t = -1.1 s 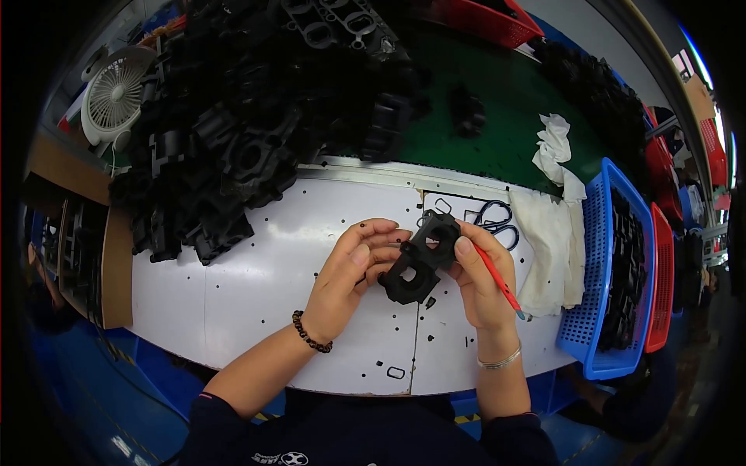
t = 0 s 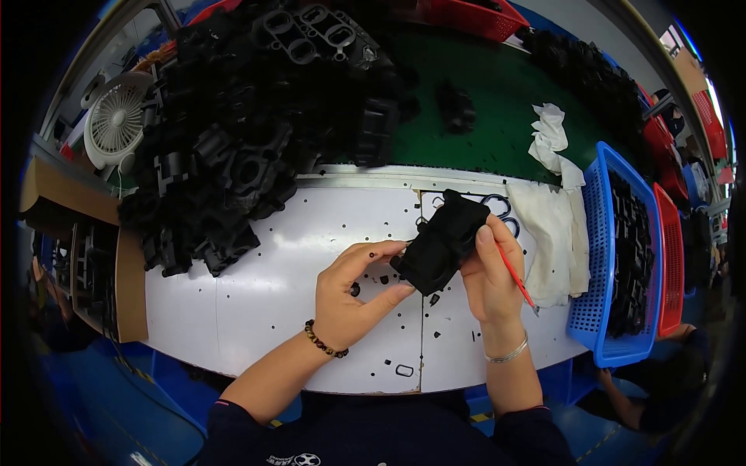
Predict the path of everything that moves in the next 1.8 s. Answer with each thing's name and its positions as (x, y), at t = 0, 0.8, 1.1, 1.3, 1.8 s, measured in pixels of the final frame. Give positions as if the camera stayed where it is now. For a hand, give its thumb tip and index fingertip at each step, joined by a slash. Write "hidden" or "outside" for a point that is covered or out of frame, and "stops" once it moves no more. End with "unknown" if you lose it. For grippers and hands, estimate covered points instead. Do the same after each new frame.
black molded plastic part: (441, 242) (381, 294) stops
red utility knife: (514, 274) (467, 293) (456, 294) stops
left hand: (411, 288)/(400, 251) (377, 263)/(399, 243) (375, 254)/(409, 253) (374, 251)/(413, 258) (367, 250)/(421, 267)
right hand: (481, 226)/(463, 209) (426, 262)/(423, 248) (429, 265)/(425, 251) (431, 274)/(423, 255) (427, 268)/(428, 257)

